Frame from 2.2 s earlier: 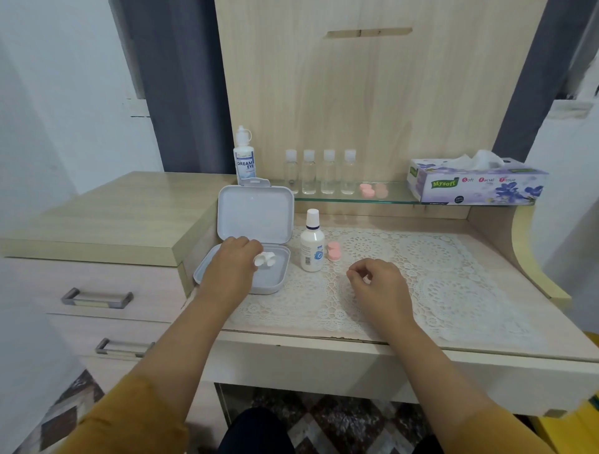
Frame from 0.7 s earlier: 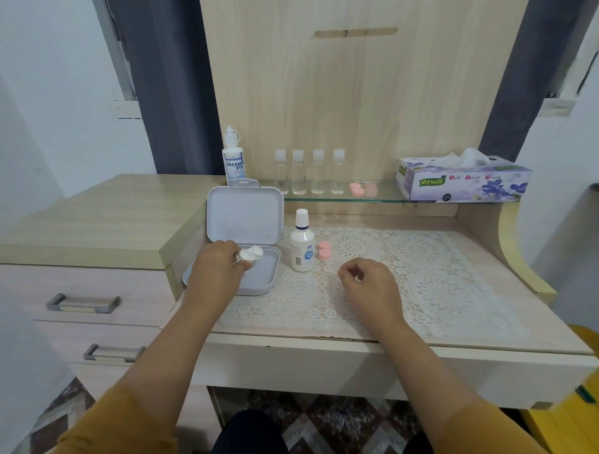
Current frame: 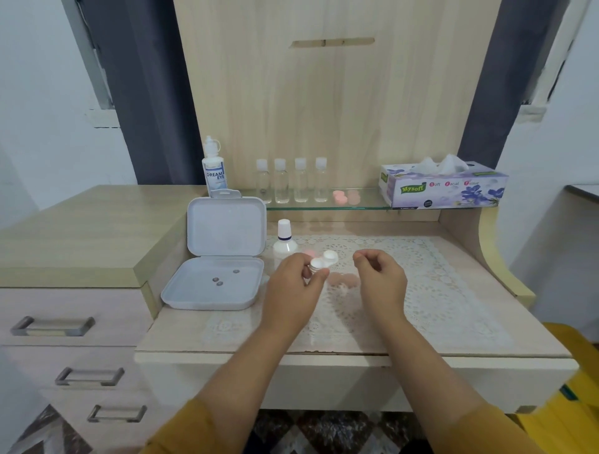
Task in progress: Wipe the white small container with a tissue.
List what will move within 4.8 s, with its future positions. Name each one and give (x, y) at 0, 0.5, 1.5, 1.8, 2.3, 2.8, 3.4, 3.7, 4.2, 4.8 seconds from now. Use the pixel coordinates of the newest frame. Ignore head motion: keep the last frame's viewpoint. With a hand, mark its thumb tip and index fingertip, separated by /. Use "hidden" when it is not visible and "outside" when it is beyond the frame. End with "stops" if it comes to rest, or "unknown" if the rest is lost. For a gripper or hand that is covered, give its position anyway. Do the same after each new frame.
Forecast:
white contact lens case: (325, 259) (335, 258) (335, 259) (334, 259) (334, 260) (334, 260) (333, 259) (337, 259) (335, 268) (335, 269)
white tissue: (442, 166) (442, 166) (424, 144) (425, 129) (429, 149) (437, 131) (416, 153) (390, 219) (353, 264) (354, 269)
left hand: (324, 267)/(316, 267) (335, 267)/(329, 265) (336, 268)/(331, 266) (336, 268)/(332, 266) (336, 269)/(331, 268) (336, 268)/(331, 267) (335, 268)/(329, 267) (335, 268)/(332, 267) (336, 271)/(340, 266) (334, 273)/(341, 266)
right hand: (360, 253)/(355, 253) (413, 179)/(404, 184) (432, 162)/(423, 161) (435, 140)/(441, 116) (447, 139)/(448, 148) (455, 122)/(458, 132) (429, 144)/(423, 128) (404, 211)/(395, 204) (353, 275)/(343, 245) (357, 277)/(356, 266)

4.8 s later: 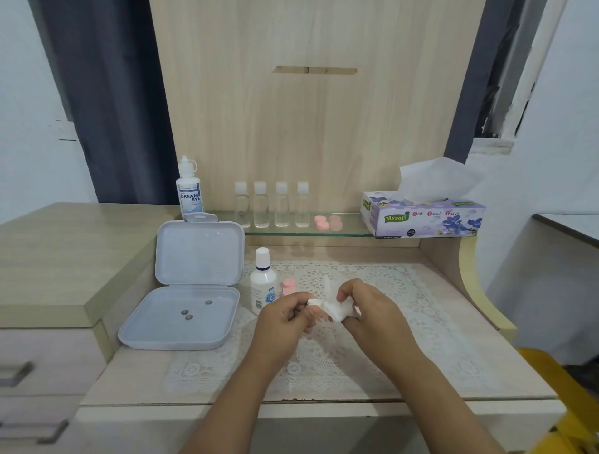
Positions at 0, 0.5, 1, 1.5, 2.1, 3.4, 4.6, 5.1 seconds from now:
white tissue: (337, 305) (342, 286) (335, 309) (340, 277) hidden (330, 292) (304, 297) (341, 273)
left hand: (315, 308)/(322, 300) (315, 307)/(322, 299) (313, 308)/(319, 301) (312, 309)/(316, 295) (305, 313)/(307, 290) (315, 310)/(313, 288) (309, 315)/(316, 298) (308, 307)/(308, 291)
right hand: (340, 312)/(338, 301) (352, 304)/(338, 291) (336, 313)/(328, 306) (337, 286)/(327, 278) (312, 296)/(309, 303) (334, 304)/(323, 296) (319, 301)/(308, 297) (339, 281)/(336, 281)

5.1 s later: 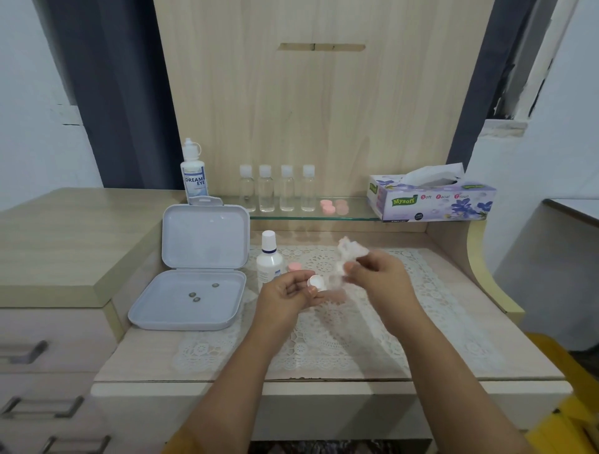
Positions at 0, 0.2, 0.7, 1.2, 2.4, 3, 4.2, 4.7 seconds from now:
white contact lens case: (317, 283) (319, 283) hidden hidden hidden (320, 273) (322, 296) (326, 295)
white tissue: (348, 256) (336, 260) (315, 283) (313, 284) (313, 287) (318, 289) (344, 291) (340, 290)
left hand: (314, 290)/(315, 274) (315, 290)/(318, 276) (315, 289)/(320, 279) (315, 287)/(322, 277) (302, 289)/(315, 274) (305, 282)/(310, 275) (316, 293)/(323, 285) (320, 290)/(326, 282)
right hand: (345, 263)/(343, 264) (334, 259)/(340, 256) (320, 283)/(310, 272) (320, 288)/(311, 286) (320, 287)/(314, 284) (321, 295)/(310, 283) (335, 286)/(336, 280) (339, 288)/(340, 276)

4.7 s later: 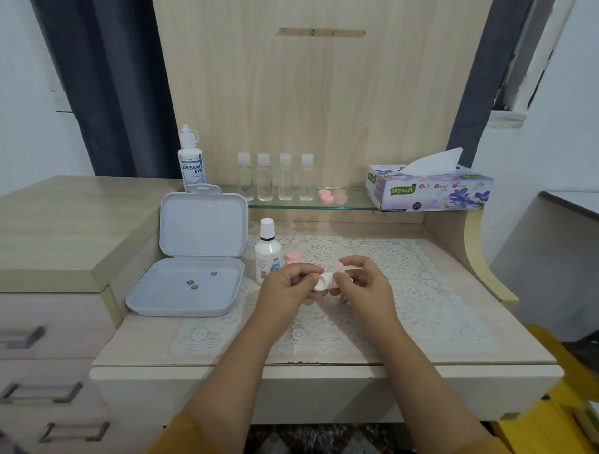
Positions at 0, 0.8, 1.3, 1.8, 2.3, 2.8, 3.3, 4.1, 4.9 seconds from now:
white contact lens case: (324, 282) (314, 278) (315, 271) (317, 270) (315, 275) (310, 272) (310, 271) (312, 272) (317, 275)
white tissue: (338, 277) (327, 285) (352, 260) (351, 266) (326, 279) (321, 277) (322, 275) stops
left hand: (318, 278)/(324, 269) (314, 282)/(318, 266) (308, 273)/(312, 258) (309, 274)/(313, 257) (314, 281)/(320, 264) (306, 273)/(310, 260) (308, 273)/(314, 259) (308, 276)/(315, 263) (322, 284)/(323, 269)
right hand: (337, 275)/(338, 263) (321, 294)/(329, 293) (348, 265)/(344, 257) (343, 270)/(342, 255) (335, 276)/(330, 269) (331, 282)/(324, 269) (328, 277)/(328, 279) (329, 278)/(322, 262) (324, 278)/(325, 265)

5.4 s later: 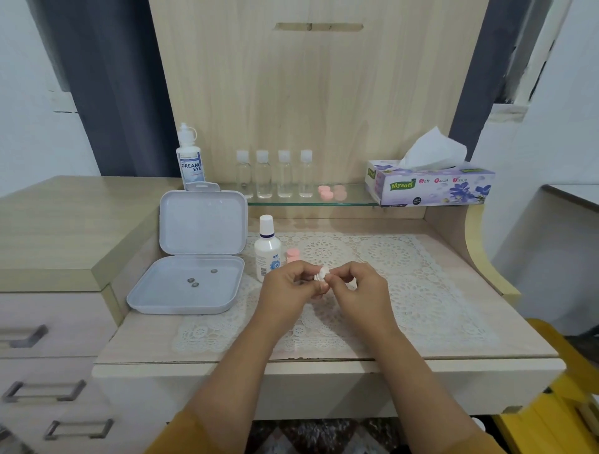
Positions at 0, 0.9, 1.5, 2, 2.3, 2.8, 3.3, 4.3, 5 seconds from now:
white contact lens case: (319, 277) (316, 272) (320, 269) (313, 271) (315, 263) (311, 271) (312, 271) (323, 279) (317, 273)
white tissue: (325, 272) (322, 265) (337, 263) (324, 277) (361, 254) (324, 276) (327, 277) (336, 275) (324, 272)
left hand: (325, 286)/(324, 274) (323, 280)/(317, 270) (322, 279)/(317, 265) (315, 276)/(314, 265) (305, 264)/(306, 256) (310, 274)/(311, 265) (307, 273)/(312, 262) (328, 291)/(330, 274) (323, 280)/(317, 272)
right hand: (328, 276)/(326, 279) (324, 276)/(318, 266) (348, 263)/(342, 255) (330, 282)/(323, 271) (359, 260)/(361, 244) (319, 283)/(324, 270) (318, 284)/(326, 281) (326, 276)/(330, 272) (327, 277)/(326, 269)

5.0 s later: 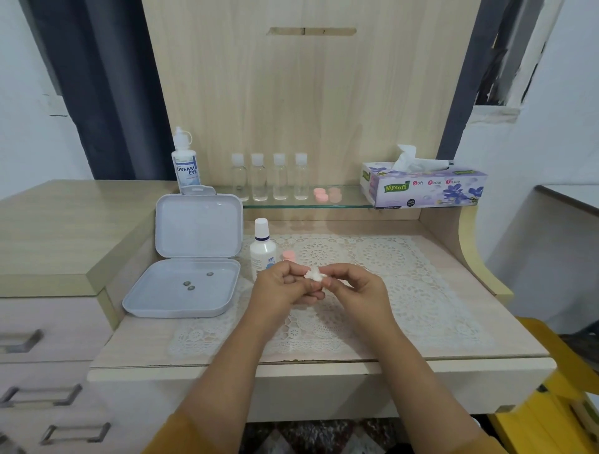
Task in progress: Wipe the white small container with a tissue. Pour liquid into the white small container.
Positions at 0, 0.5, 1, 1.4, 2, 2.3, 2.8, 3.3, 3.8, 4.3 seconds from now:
white contact lens case: (312, 275) (322, 283) (320, 295) stops
white tissue: (318, 274) (334, 268) (337, 268) (337, 265) (289, 279) (212, 305) (41, 392) outside hidden hidden
left hand: (318, 283)/(312, 275) (323, 287)/(318, 281) (315, 293)/(309, 289) (285, 291)/(290, 293) (255, 295)/(261, 301) (205, 312)/(184, 326) (44, 405)/(48, 403) outside outside (142, 332)/(143, 351)
right hand: (321, 279)/(320, 272) (337, 272)/(335, 266) (342, 269)/(340, 264) (344, 266)/(341, 260) (297, 277)/(293, 271) (220, 299)/(216, 293) (57, 384)/(54, 382) outside (36, 451)/outside (171, 326)/(151, 327)

